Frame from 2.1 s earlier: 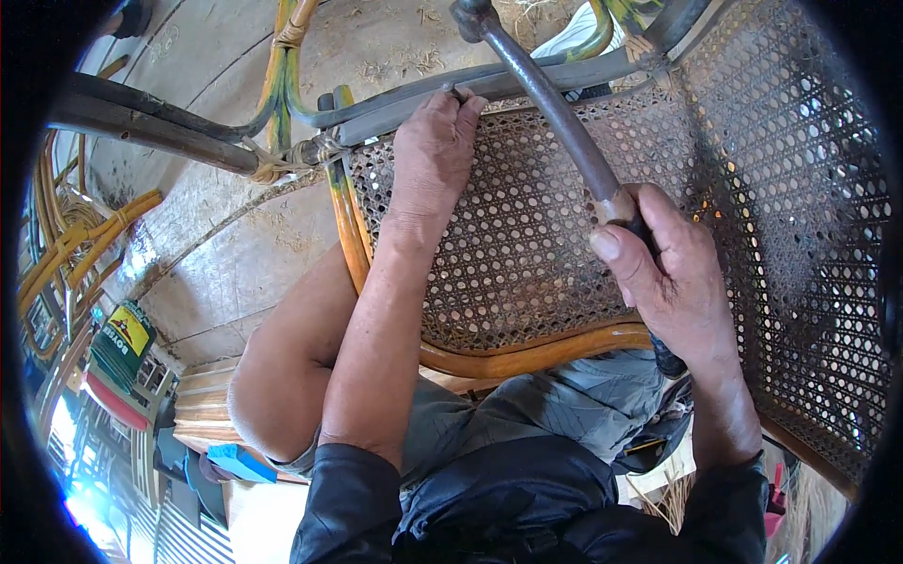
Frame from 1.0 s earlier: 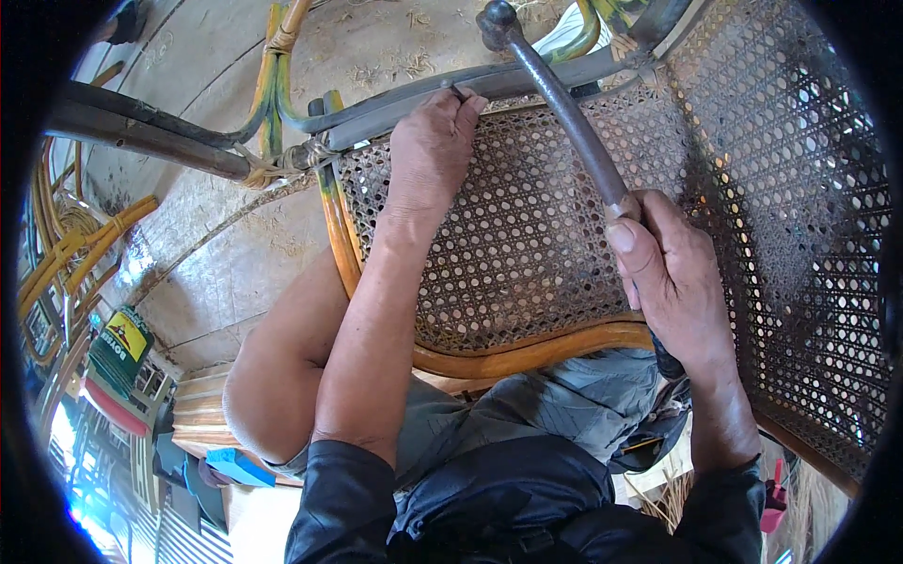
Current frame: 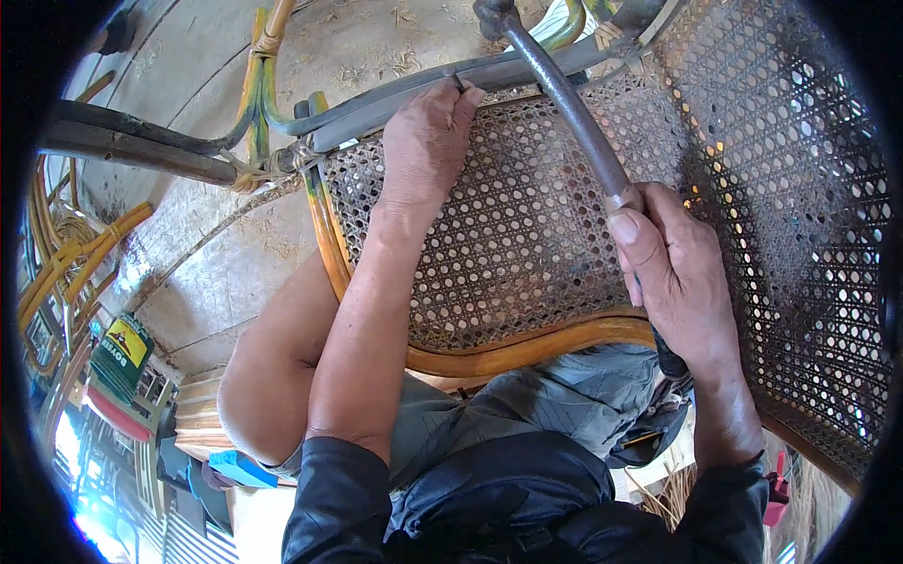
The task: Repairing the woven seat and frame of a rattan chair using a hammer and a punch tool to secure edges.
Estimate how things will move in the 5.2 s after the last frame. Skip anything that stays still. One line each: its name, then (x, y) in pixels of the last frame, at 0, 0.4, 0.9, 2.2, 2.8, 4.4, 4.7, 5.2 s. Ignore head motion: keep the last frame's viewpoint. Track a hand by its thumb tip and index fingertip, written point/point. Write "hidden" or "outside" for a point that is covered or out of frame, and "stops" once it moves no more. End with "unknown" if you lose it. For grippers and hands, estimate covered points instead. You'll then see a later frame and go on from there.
metal hammer with black grip: (597, 152) (636, 164) (628, 141) (626, 143) (626, 150) (563, 145) (556, 138) (572, 138)
small metal punch: (457, 82) (468, 80) (466, 81) (454, 77) (479, 81) (409, 115) (407, 113) (421, 105)
left hand: (477, 93)/(462, 93) (481, 97)/(464, 101) (489, 92)/(474, 97) (492, 91)/(478, 98) (502, 95)/(484, 99) (433, 113)/(426, 121) (431, 112)/(424, 119) (443, 114)/(429, 116)
right hand: (613, 210)/(622, 230) (628, 225)/(618, 231) (647, 210)/(640, 224) (632, 205)/(639, 226) (636, 213)/(639, 226) (573, 201)/(586, 221) (569, 201)/(582, 217) (575, 214)/(580, 206)

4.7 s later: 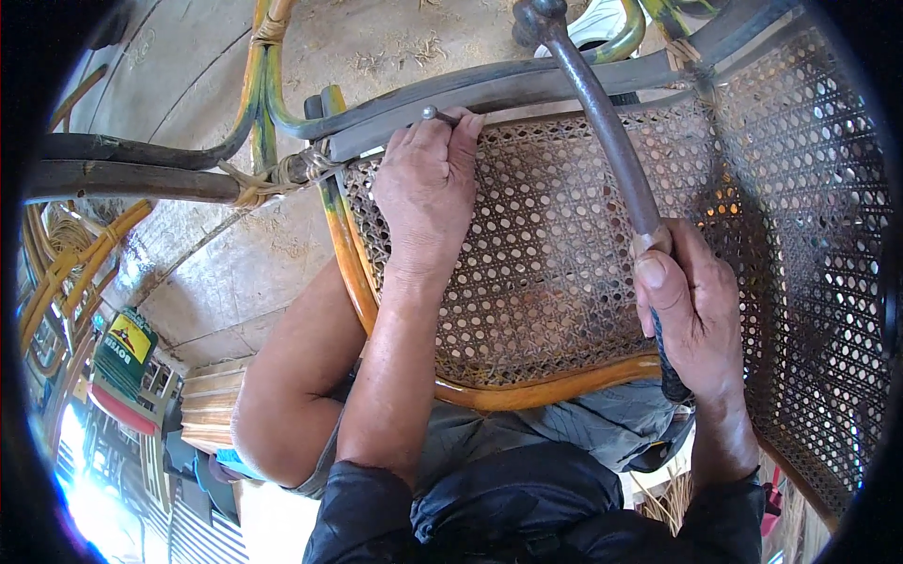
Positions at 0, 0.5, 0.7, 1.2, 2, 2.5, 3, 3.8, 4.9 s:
metal hammer with black grip: (628, 175) (663, 196) (591, 218) (625, 208) (631, 207) (643, 201) (639, 201) (603, 194) (584, 189)
small metal punch: (443, 117) (460, 108) (477, 114) (479, 100) (300, 236) (300, 239) (301, 244) (414, 112) (443, 110)
left hand: (474, 119)/(462, 124) (487, 122)/(468, 120) (494, 126)/(474, 122) (497, 122)/(469, 123) (320, 224)/(336, 223) (384, 237)/(406, 234) (311, 233)/(332, 223) (447, 119)/(439, 118) (461, 122)/(438, 130)
right hand: (639, 257)/(642, 266) (666, 304)/(651, 266) (611, 318)/(638, 288) (616, 303)/(632, 292) (645, 256)/(631, 276) (647, 254)/(631, 264) (646, 250)/(633, 263) (609, 261)/(611, 269) (597, 273)/(616, 268)

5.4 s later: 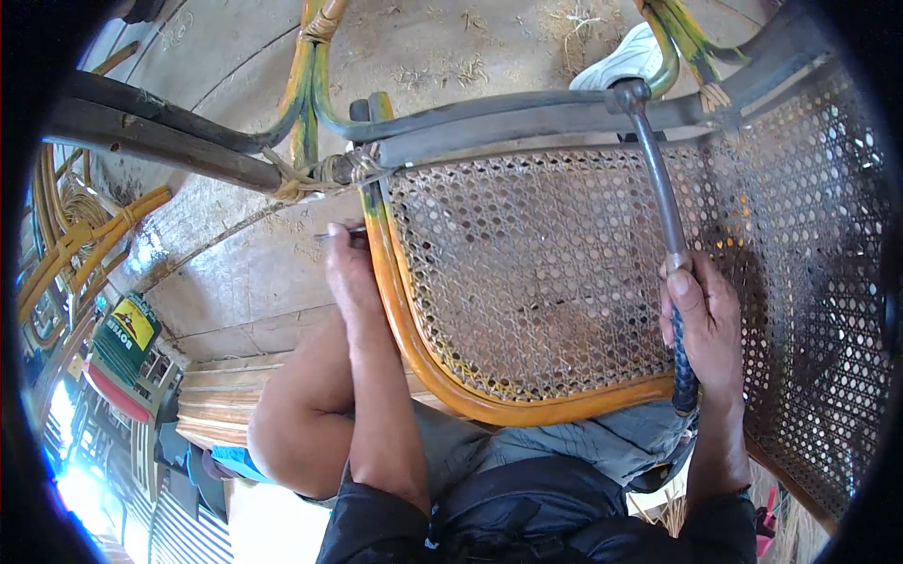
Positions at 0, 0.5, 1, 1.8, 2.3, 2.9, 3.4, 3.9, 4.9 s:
metal hammer with black grip: (669, 219) (679, 218) (671, 203) (584, 205) (562, 240) (777, 385) hidden (836, 486) (793, 511)
small metal punch: (339, 234) (325, 239) (310, 243) (412, 154) (429, 150) (362, 169) hidden hidden (376, 514)
rattan chair with woven cane panels: (642, 247) (642, 247) (642, 247) (642, 247) (642, 247) (642, 247) (772, 147) (833, 327) (760, 503)
left hand: (334, 225)/(369, 220) (368, 214)/(407, 212) (311, 231)/(335, 218) (438, 160)/(433, 158) (452, 164)/(440, 160) (397, 186)/(401, 192) (426, 294)/(442, 283) (427, 295)/(449, 272) (389, 512)/(406, 501)
right hand: (676, 268)/(666, 280) (685, 268)/(673, 274) (672, 263)/(666, 264) (598, 289)/(611, 260) (577, 344)/(595, 292) (687, 469)/(731, 439) unknown

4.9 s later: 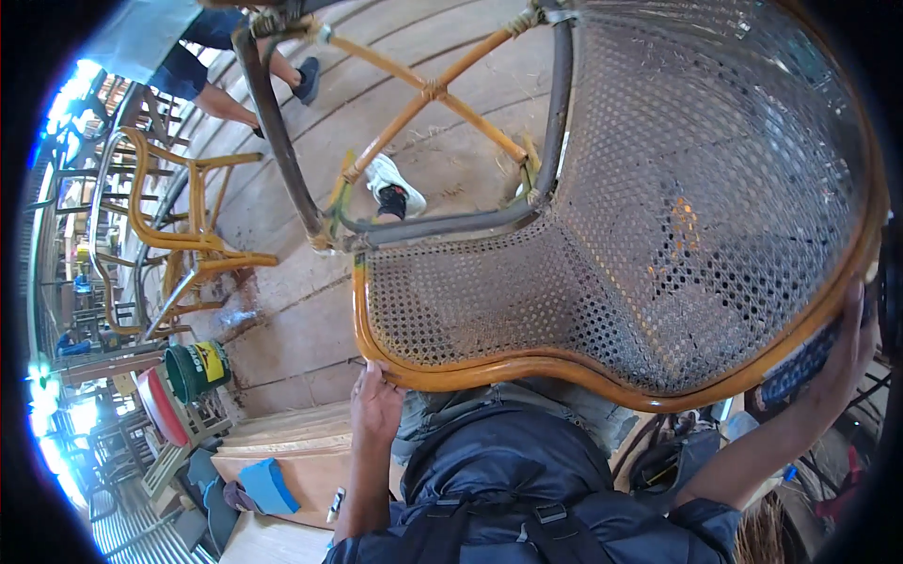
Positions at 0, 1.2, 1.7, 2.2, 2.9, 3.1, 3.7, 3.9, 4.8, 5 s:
metal hammer with black grip: (815, 355) (604, 226) (610, 240) (597, 234) (581, 233) (583, 234) (587, 224) (584, 223) (568, 227) (576, 233)
small metal punch: (364, 362) (542, 209) (544, 210) (551, 207) (561, 208) (557, 211) (538, 208) stops
rattan chair with woven cane panels: (578, 240) (572, 266) stops
left hand: (373, 362)/(386, 363) (550, 218)/(545, 218) (556, 214)/(553, 219) (561, 212)/(558, 218) (566, 213)/(561, 220) (564, 215)/(559, 223) (550, 208)/(546, 219) stops
right hand: (852, 281)/(859, 269) (596, 252)/(609, 260) (610, 267)/(625, 269) (602, 261)/(617, 258) (589, 259)/(606, 258) (591, 255)/(610, 255) (594, 247)/(612, 247) (589, 249)/(610, 248) (575, 254)/(598, 254) (581, 251)/(604, 249)

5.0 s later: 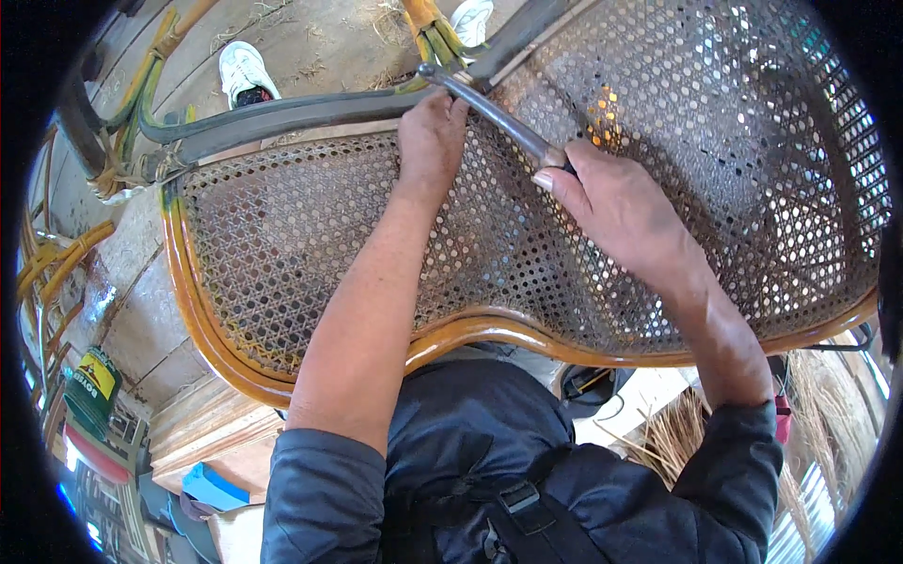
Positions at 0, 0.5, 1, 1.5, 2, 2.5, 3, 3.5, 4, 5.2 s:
metal hammer with black grip: (533, 144) (553, 118) (542, 124) (533, 123) (529, 114) (555, 108) (566, 128) (527, 160) (566, 158) (555, 125)
small metal punch: (450, 94) (407, 83) (432, 90) (438, 91) (426, 88) (418, 92) (441, 101) (434, 124) (427, 152) (448, 102)
left hand: (468, 98)/(456, 106) (431, 73)/(427, 91) (452, 93)/(438, 106) (457, 95)/(445, 104) (452, 91)/(442, 104) (442, 90)/(436, 99) (458, 102)/(448, 115) (468, 111)/(454, 111) (442, 157)/(435, 154) (462, 111)/(449, 114)
right hand: (545, 177)/(574, 173) (561, 151)/(576, 159) (555, 160)/(568, 160) (547, 162)/(571, 166) (545, 162)/(569, 169) (570, 150)/(576, 157) (580, 163)/(580, 176) (551, 197)/(565, 192) (578, 193)/(566, 215) (566, 162)/(566, 182)

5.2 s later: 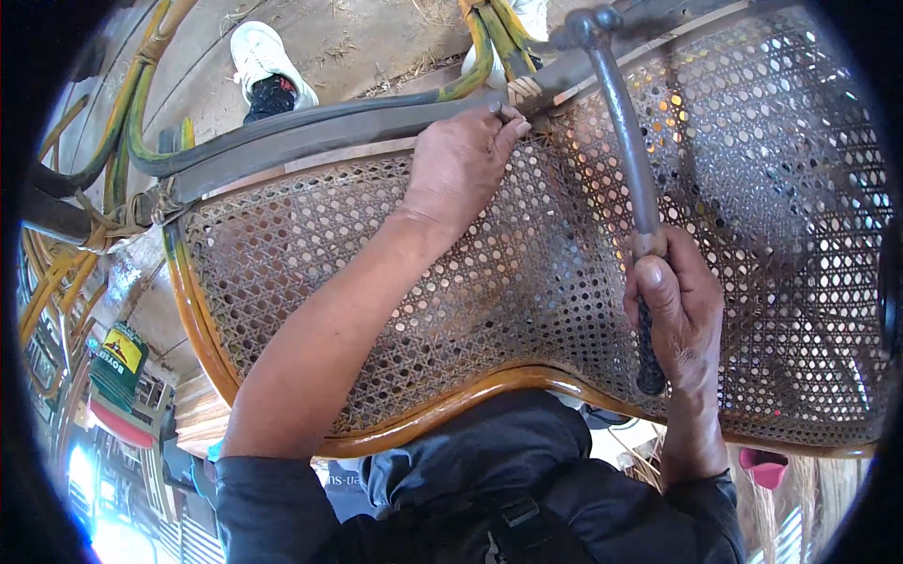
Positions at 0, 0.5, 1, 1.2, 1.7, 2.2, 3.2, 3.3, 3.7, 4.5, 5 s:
metal hammer with black grip: (639, 190) (671, 220) (630, 229) (640, 199) (651, 198) (634, 198) (626, 190) (622, 194) (612, 196) (595, 208) (598, 197)
small metal punch: (502, 114) (505, 112) (514, 119) (504, 113) (478, 106) (488, 110) (462, 106) (468, 108) (472, 110) (481, 120) (454, 112)
left hand: (520, 130)/(502, 128) (527, 126)/(500, 135) (530, 132)/(504, 137) (518, 123)/(497, 130) (507, 121)/(489, 120) (512, 126)/(497, 120) (493, 118)/(477, 125) (497, 122)/(481, 126) (494, 125)/(478, 123) (502, 131)/(473, 138) (484, 127)/(463, 128)
right hand: (646, 256)/(636, 259) (652, 326)/(661, 275) (625, 305)/(637, 288) (635, 283)/(642, 271) (655, 265)/(649, 264) (640, 274)/(642, 274) (633, 256)/(639, 269) (627, 258)/(636, 269) (620, 265)/(632, 273) (603, 259)/(614, 258) (606, 265)/(615, 261)

